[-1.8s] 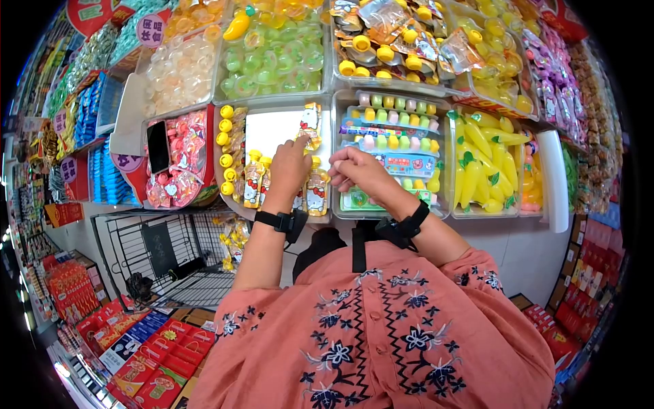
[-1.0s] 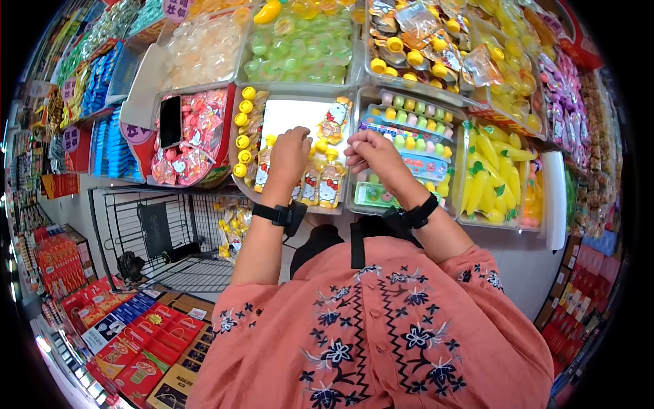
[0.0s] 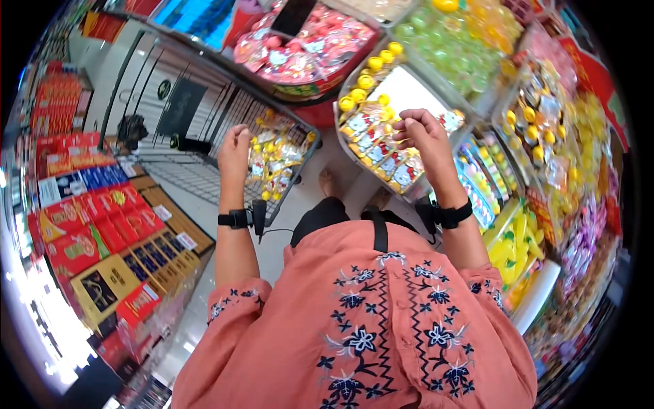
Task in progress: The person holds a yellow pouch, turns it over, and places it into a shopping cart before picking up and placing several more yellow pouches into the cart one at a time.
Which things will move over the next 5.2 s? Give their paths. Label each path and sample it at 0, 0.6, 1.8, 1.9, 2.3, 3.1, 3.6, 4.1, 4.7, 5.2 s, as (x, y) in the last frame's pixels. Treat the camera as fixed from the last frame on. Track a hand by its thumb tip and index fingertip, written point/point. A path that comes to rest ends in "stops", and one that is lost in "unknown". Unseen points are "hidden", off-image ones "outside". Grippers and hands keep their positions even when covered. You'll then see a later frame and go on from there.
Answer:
yellow Hello Kitty pouch: hidden hidden (253, 137) (253, 130) (338, 116) (469, 127) (465, 131) (465, 136) (456, 123) (424, 129)
left hand: (247, 132)/(247, 128) (256, 155)/(251, 152) (234, 141)/(236, 139) (218, 134)/(225, 130) (270, 101)/(284, 92) (440, 178)/(456, 155) (441, 143)/(433, 145) (441, 142)/(430, 148) (425, 125)/(422, 135) (420, 134)/(413, 134)
right hand: (409, 121)/(401, 117) (313, 147)/(312, 147) (316, 138)/(313, 135) (311, 126)/(306, 123) (385, 103)/(357, 100) (492, 127)/(480, 109) (485, 130)/(473, 111) (485, 133)/(474, 117) (477, 121)/(464, 105) (439, 124)/(427, 113)

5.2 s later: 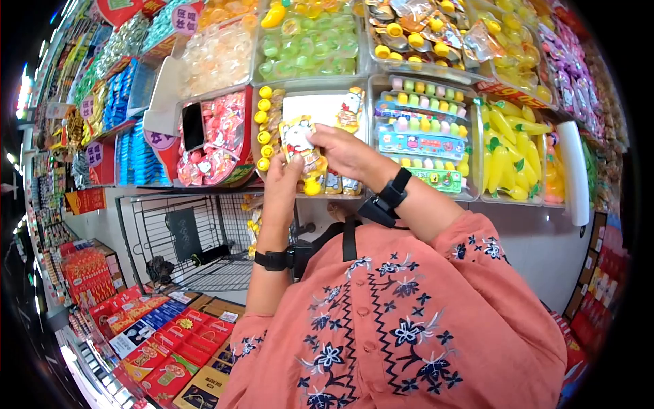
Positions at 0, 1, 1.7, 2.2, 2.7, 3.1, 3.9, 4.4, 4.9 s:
yellow Hello Kitty pouch: (301, 146) (327, 109) (330, 106) (313, 109) (293, 108) stops
left hand: (296, 156)/(301, 156) (323, 110)/(325, 111) (323, 108)/(325, 109) (305, 110)/(306, 111) (287, 110)/(287, 109) (286, 117)/(278, 108) (289, 140)/(284, 131) (289, 141)/(282, 133) (275, 145)/(272, 139)
right hand: (308, 133)/(297, 131) (380, 113)/(370, 114) (377, 119)/(368, 122) (373, 119)/(364, 123) (361, 122)/(352, 127) (357, 123)/(350, 128) (341, 132)/(335, 139) stops

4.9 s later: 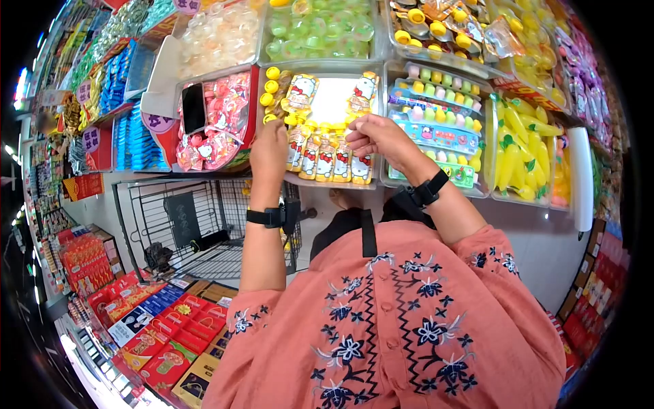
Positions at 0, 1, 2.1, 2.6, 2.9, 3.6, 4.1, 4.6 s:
yellow Hello Kitty pouch: hidden hidden hidden hidden (261, 224) (262, 222) (225, 196) (309, 148)
left hand: (283, 129)/(279, 122) (296, 128)/(289, 116) (238, 212)/(231, 203) (242, 228)/(242, 230) (266, 227)/(262, 231) (268, 221)/(268, 227) (238, 206)/(229, 198) (260, 144)/(263, 133)
right hand: (357, 123)/(350, 129) (343, 125)/(337, 130) (309, 86)/(307, 81) (249, 194)/(253, 198) (260, 211)/(264, 215) (268, 211)/(273, 215) (229, 199)/(229, 178) (294, 115)/(287, 124)

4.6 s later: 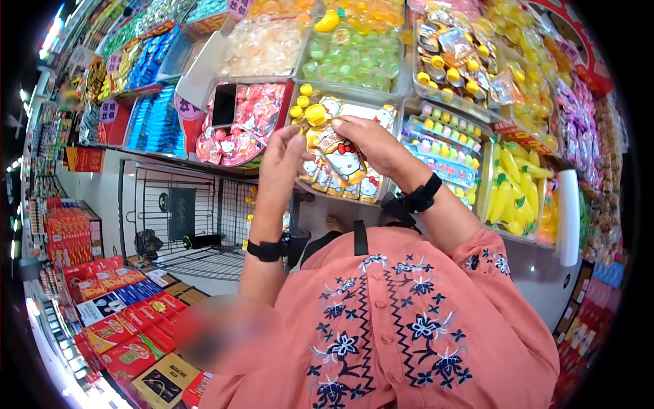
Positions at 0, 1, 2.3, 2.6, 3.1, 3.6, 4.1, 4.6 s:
yellow Hello Kitty pouch: (338, 152) (314, 111) (351, 126) (348, 121) (344, 116) stops
left hand: (301, 138)/(301, 132) (278, 139)/(285, 122) (340, 154)/(339, 152) (345, 150)/(337, 148) (343, 142)/(332, 137) (346, 139)/(335, 132) (344, 139)/(335, 130) (335, 137)/(327, 129)
right hand: (334, 121)/(324, 129) (353, 102)/(336, 93) (365, 120)/(364, 123) (362, 118)/(362, 119) (354, 116)/(354, 116) (355, 116)/(352, 111) (354, 117)/(351, 113) (382, 102)/(375, 97)

